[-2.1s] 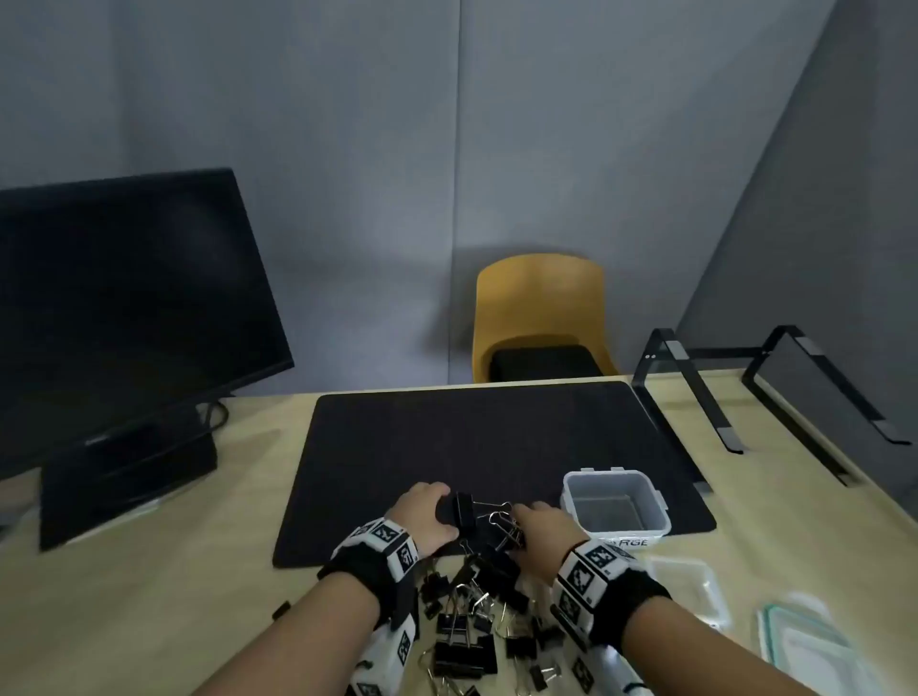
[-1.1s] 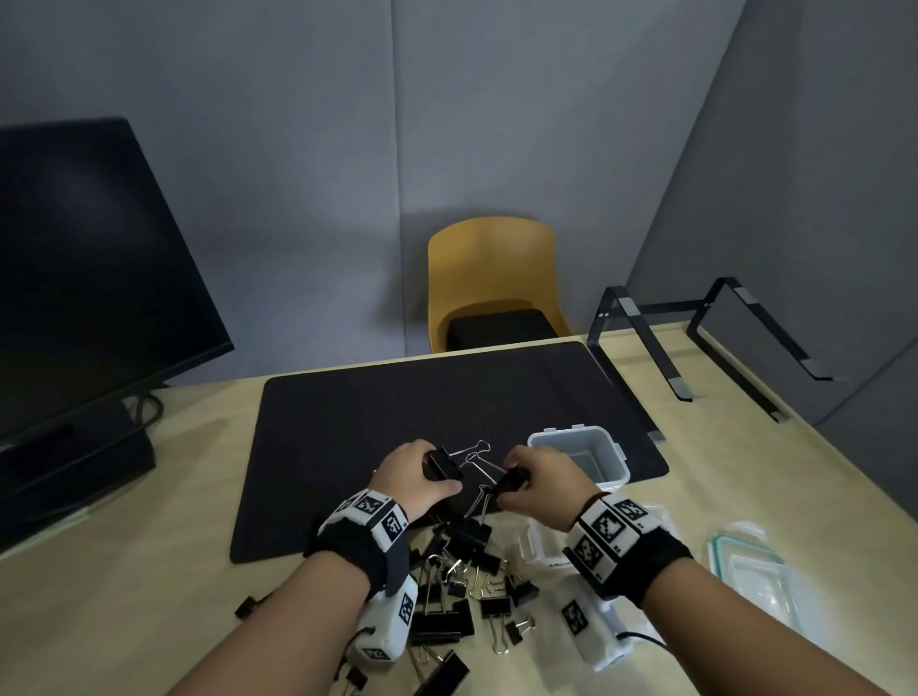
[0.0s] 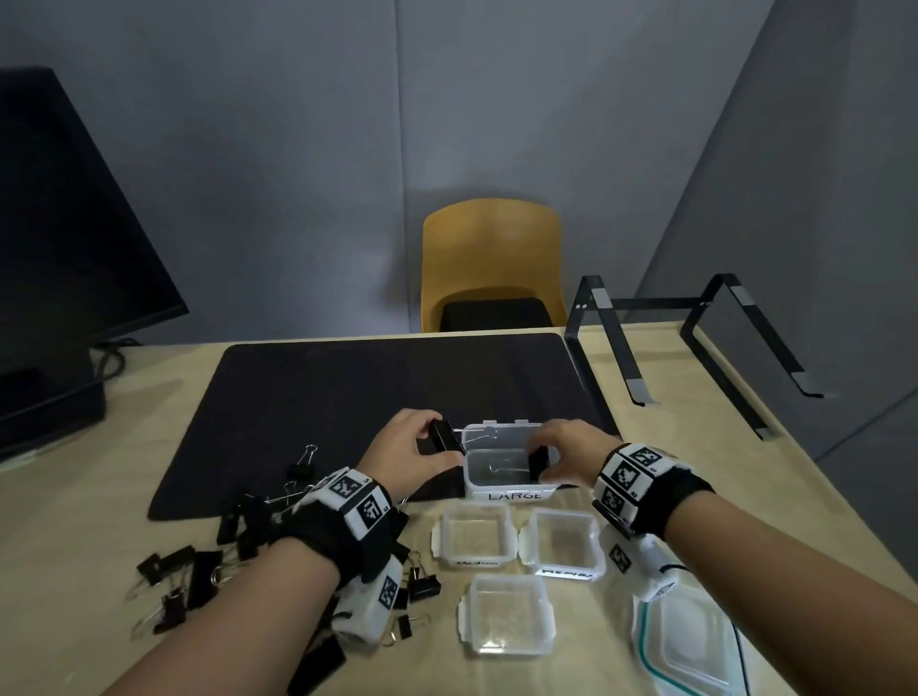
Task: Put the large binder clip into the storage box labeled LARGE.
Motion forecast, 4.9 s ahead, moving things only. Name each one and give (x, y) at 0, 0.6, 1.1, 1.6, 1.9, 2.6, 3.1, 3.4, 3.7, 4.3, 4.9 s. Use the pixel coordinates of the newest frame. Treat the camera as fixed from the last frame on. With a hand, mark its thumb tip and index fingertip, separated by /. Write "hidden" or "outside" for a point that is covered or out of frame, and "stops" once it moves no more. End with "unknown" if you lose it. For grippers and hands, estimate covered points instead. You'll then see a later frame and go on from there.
large black binder clip: (443, 436) (460, 444) (465, 449) (480, 452) (482, 462) stops
large black binder clip: hidden hidden hidden hidden hidden hidden hidden hidden hidden (287, 554) (294, 533)
left hand: (459, 451)/(449, 419) (473, 460)/(464, 420) (488, 467)/(479, 421) (494, 467)/(490, 424) (494, 468)/(495, 452) (500, 472)/(486, 479) (484, 464)/(482, 442) (416, 476)/(419, 451) (341, 528)/(354, 491) (292, 571)/(304, 513) (308, 551)/(318, 506)
right hand: (542, 477)/(527, 458) (540, 464)/(533, 459) (545, 483)/(533, 416) (543, 483)/(532, 415) (543, 483)/(531, 415) (543, 483)/(533, 415) (545, 484)/(536, 413) (515, 472)/(508, 427) (449, 487)/(444, 462) (389, 522)/(395, 490) (372, 519)/(382, 486)

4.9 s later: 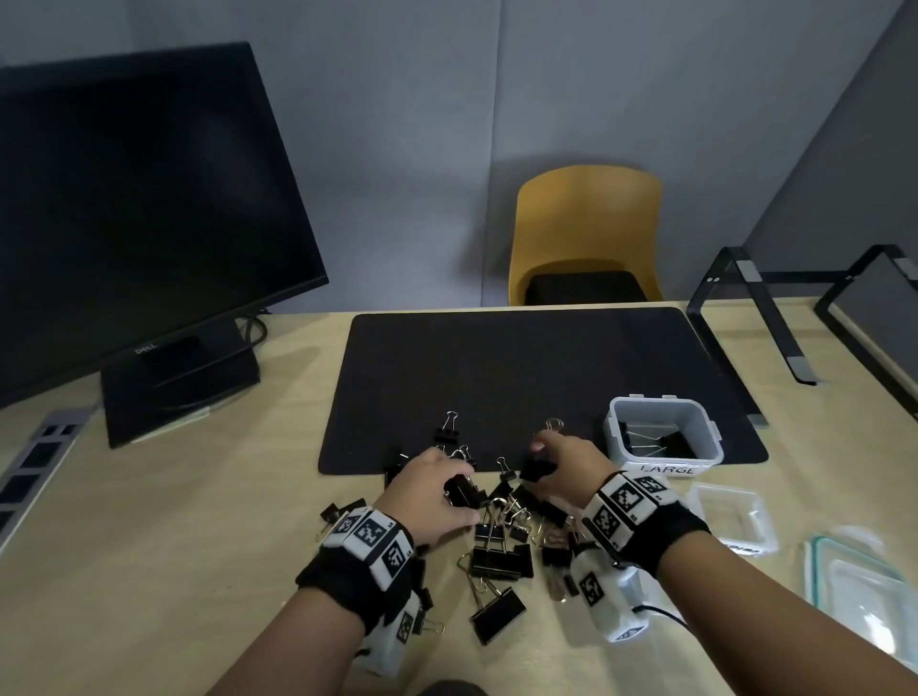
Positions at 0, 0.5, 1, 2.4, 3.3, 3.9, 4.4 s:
large black binder clip: (462, 492) (490, 459) (523, 433) (525, 427) (541, 422) (610, 397) (642, 415)
large black binder clip: (538, 468) (576, 443) (663, 415) (701, 419) (694, 434) stops
left hand: (480, 510)/(478, 469) (514, 476)/(506, 457) (552, 443)/(537, 426) (544, 423)/(530, 415) (549, 427)/(551, 402) (624, 410)/(624, 384) (654, 423)/(657, 408)
right hand: (528, 484)/(530, 453) (579, 444)/(569, 426) (668, 415)/(668, 395) (695, 414)/(682, 407) (697, 448)/(673, 422) (694, 459)/(666, 395) (693, 459)/(668, 396)

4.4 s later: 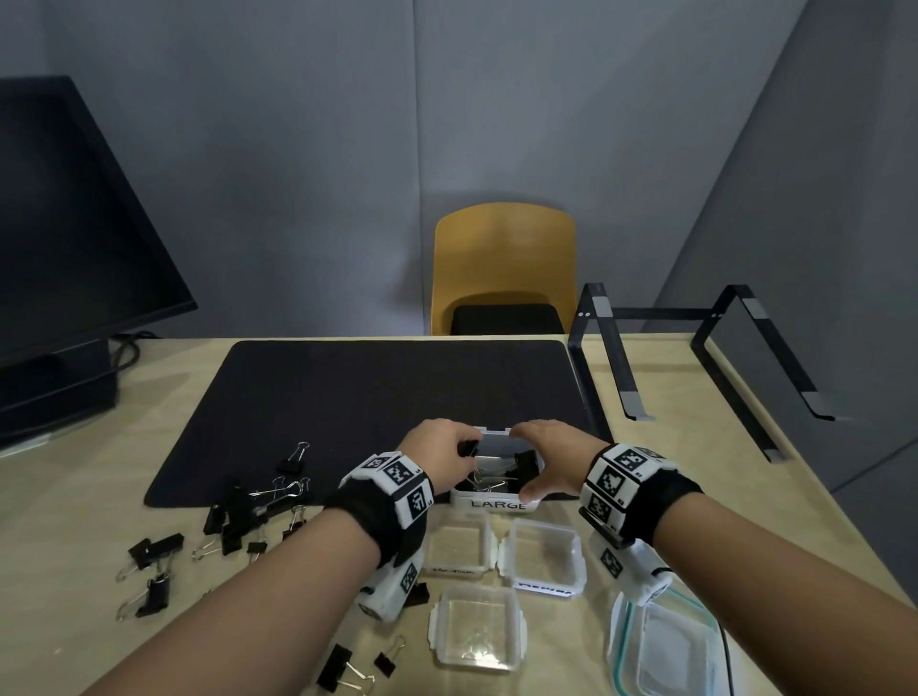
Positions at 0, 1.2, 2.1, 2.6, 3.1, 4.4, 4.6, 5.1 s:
large black binder clip: (468, 448) (463, 465) (471, 466) (466, 465) (466, 470) stops
large black binder clip: (526, 466) (524, 471) (525, 470) (525, 469) (523, 467) (501, 471) stops
large black binder clip: (363, 589) (363, 589) (363, 589) (363, 589) (363, 589) (363, 589) (368, 591) (378, 569)
large black binder clip: hidden hidden hidden hidden hidden (370, 564) (370, 548) (367, 523)
left hand: (475, 456)/(487, 440) (469, 478)/(471, 449) (475, 478)/(475, 446) (464, 470)/(478, 457) (462, 472)/(466, 447) (280, 596)/(301, 561) (291, 617)/(323, 567) (308, 582)/(323, 558)
right hand: (516, 493)/(507, 428) (516, 493)/(526, 471) (528, 480)/(521, 470) (527, 472)/(518, 468) (523, 465)/(512, 445) (375, 573)/(366, 542) (356, 561)/(363, 530) (356, 538)/(366, 507)

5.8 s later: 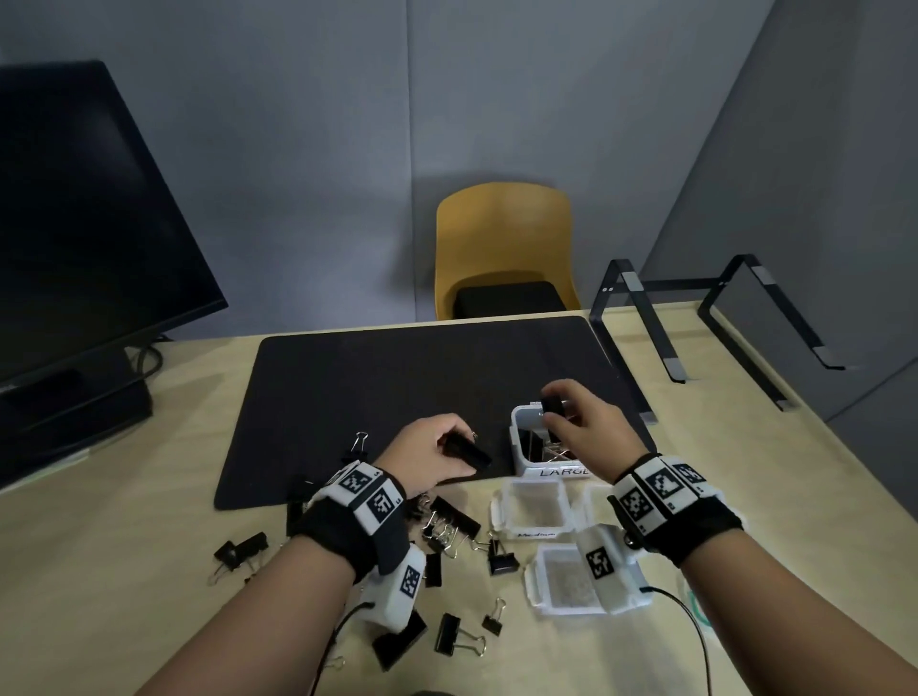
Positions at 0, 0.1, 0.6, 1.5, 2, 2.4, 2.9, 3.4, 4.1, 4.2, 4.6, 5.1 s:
large black binder clip: (466, 451) (479, 439) (503, 396) (513, 405) (509, 410) (508, 409) (522, 404) (535, 432) (533, 435) stops
large black binder clip: (554, 409) (570, 405) (602, 413) (586, 428) (574, 452) (563, 450) (569, 446) (569, 446) (578, 435) stops
left hand: (473, 471)/(474, 450) (489, 458)/(486, 441) (517, 398)/(512, 399) (511, 418)/(511, 400) (512, 423)/(514, 388) (511, 415)/(511, 396) (527, 412)/(520, 406) (528, 433)/(539, 423) (555, 440)/(533, 397) (555, 434)/(533, 395) (553, 433)/(540, 409) (539, 433)/(535, 418)
right hand: (546, 415)/(539, 393) (562, 411)/(556, 394) (598, 417)/(586, 407) (596, 437)/(571, 417) (587, 441)/(564, 446) (583, 439)/(564, 441) (593, 430)/(577, 413) (591, 432)/(576, 411) (580, 429)/(574, 414) (577, 431)/(573, 416) (577, 435)/(575, 419) (588, 440)/(577, 420)

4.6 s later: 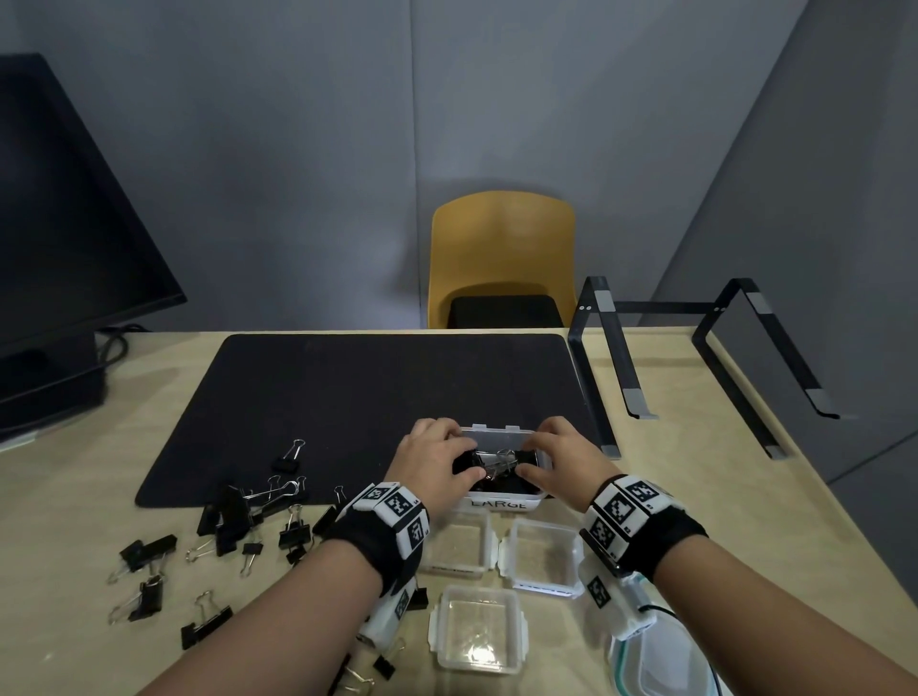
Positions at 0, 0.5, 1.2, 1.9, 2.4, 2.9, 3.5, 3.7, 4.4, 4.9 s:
large black binder clip: (234, 511) (234, 511) (234, 511) (234, 511) (234, 511) (259, 506) (246, 515) (247, 513) (250, 507) (304, 471)
large black binder clip: (286, 667) (286, 667) (286, 667) (286, 667) (286, 667) (286, 667) (286, 667) (286, 667) (303, 616) (413, 495)
left hand: (486, 460)/(480, 432) (475, 459)/(475, 442) (468, 460)/(471, 437) (466, 464)/(467, 437) (391, 493)/(393, 470) (267, 533)/(274, 495) (252, 539)/(239, 487) (250, 529)/(242, 493) (260, 525)/(256, 494) (315, 490)/(307, 453)
right hand: (514, 465)/(519, 446) (527, 472)/(523, 448) (513, 475)/(519, 449) (514, 467)/(516, 444) (471, 480)/(467, 460) (373, 534)/(367, 514) (317, 565)/(318, 546) (258, 636)/(293, 614) (259, 656)/(298, 603) (384, 515)/(395, 489)

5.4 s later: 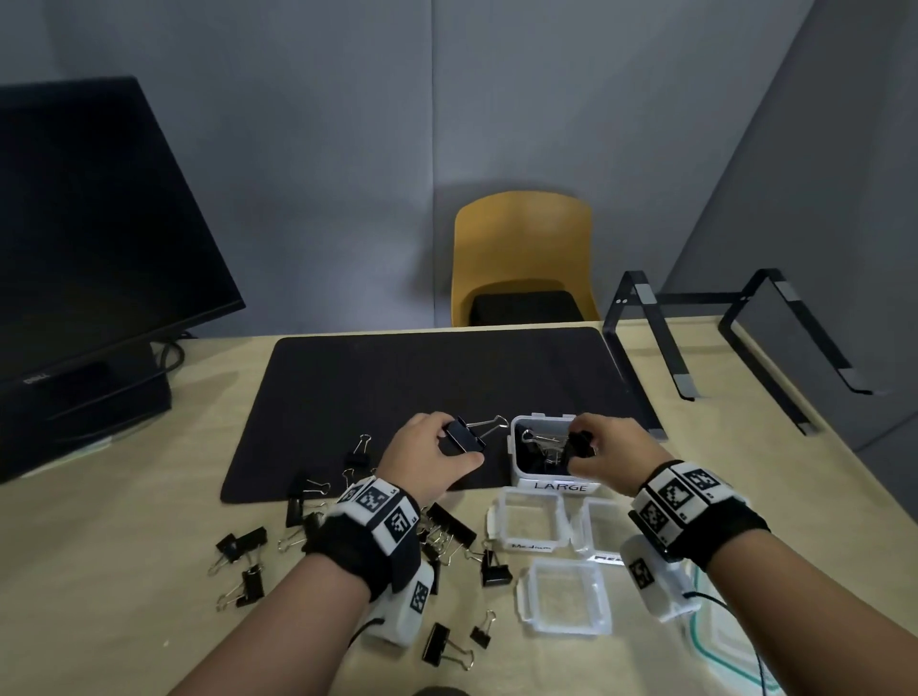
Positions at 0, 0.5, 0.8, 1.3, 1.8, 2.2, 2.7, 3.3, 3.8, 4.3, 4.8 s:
large black binder clip: (462, 438) (487, 448) (507, 450) (540, 455) stops
left hand: (480, 448)/(462, 424) (505, 460)/(486, 433) (525, 461)/(504, 430) (559, 471)/(539, 442) (561, 463)/(540, 424) (561, 456)/(547, 417) (559, 458)/(551, 422) (553, 455)/(545, 420) (561, 462)/(534, 423) (556, 462)/(546, 423) (562, 465)/(551, 430)
right hand: (570, 462)/(567, 438) (591, 445)/(575, 439) (583, 451)/(571, 434) (586, 450)/(572, 430) (587, 450)/(572, 430) (589, 449)/(574, 430) (589, 450)/(577, 435) (595, 453)/(581, 444) (590, 452)/(578, 440) stops

